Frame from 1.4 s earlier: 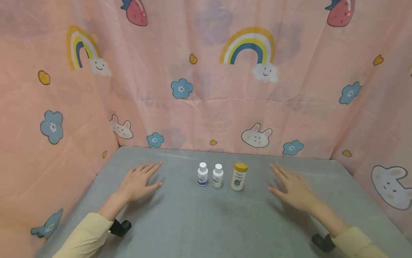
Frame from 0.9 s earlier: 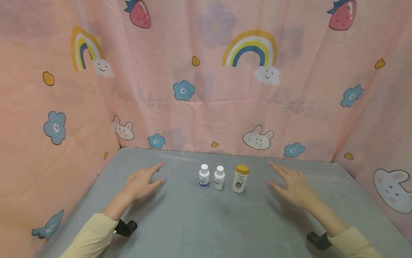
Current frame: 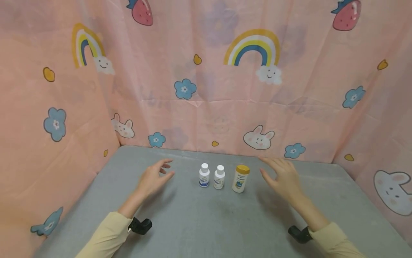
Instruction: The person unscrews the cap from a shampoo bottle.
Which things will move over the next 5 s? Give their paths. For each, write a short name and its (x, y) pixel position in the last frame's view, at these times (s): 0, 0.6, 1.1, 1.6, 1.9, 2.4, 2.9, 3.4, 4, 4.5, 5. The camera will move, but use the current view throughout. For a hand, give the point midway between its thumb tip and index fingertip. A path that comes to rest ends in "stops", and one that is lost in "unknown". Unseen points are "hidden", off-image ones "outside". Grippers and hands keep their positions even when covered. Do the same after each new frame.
left hand: (181, 165) (189, 163) (197, 162) (200, 162) (201, 163) (206, 167) (210, 170) (211, 171) (210, 173) stops
right hand: (265, 163) (255, 156) (242, 151) (228, 152) (219, 154) (210, 159) (207, 162) (207, 163) (207, 165) stops

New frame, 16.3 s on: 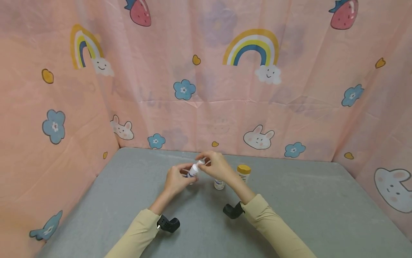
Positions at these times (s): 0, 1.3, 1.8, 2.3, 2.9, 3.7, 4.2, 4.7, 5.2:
white bottle with blue label: (193, 172) (194, 173) (194, 173) (193, 174) (191, 173) (188, 172) (185, 171) (182, 171) (181, 172)
small white screw cap: (200, 163) (202, 163) (202, 162) (202, 164) (199, 165) (199, 165) (197, 165) (193, 168) (192, 171)
left hand: (202, 170) (203, 170) (203, 171) (202, 172) (200, 172) (196, 171) (192, 169) (190, 169) (188, 169)
right hand: (203, 162) (204, 161) (204, 162) (204, 165) (204, 164) (203, 165) (202, 164) (199, 168) (196, 169)

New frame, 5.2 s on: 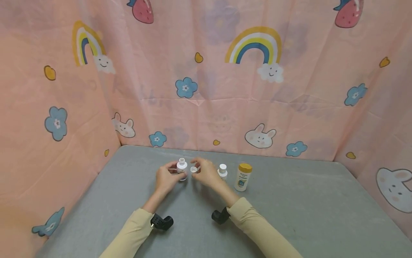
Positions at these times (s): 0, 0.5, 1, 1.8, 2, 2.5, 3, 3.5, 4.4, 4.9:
small white screw cap: (194, 170) (193, 173) (191, 175) stops
left hand: (189, 168) (189, 169) (188, 168) (187, 169) (187, 169) (184, 172) (190, 177) (203, 175) (219, 171) (225, 172)
right hand: (198, 168) (197, 171) (196, 172) (194, 175) (195, 174) (196, 173) (201, 173) (205, 175) (219, 165) (223, 165)

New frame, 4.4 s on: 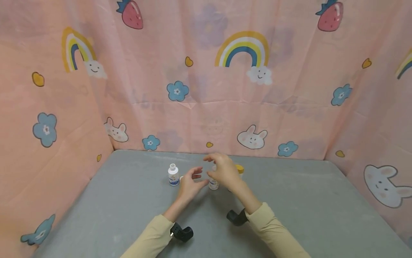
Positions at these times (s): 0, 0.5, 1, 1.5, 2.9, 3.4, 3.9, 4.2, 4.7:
white bottle with pale label: (214, 181) (214, 181) (214, 179) (212, 179) (200, 176) stops
left hand: (212, 173) (217, 173) (221, 175) (220, 175) (210, 175) (210, 177) (210, 175) stops

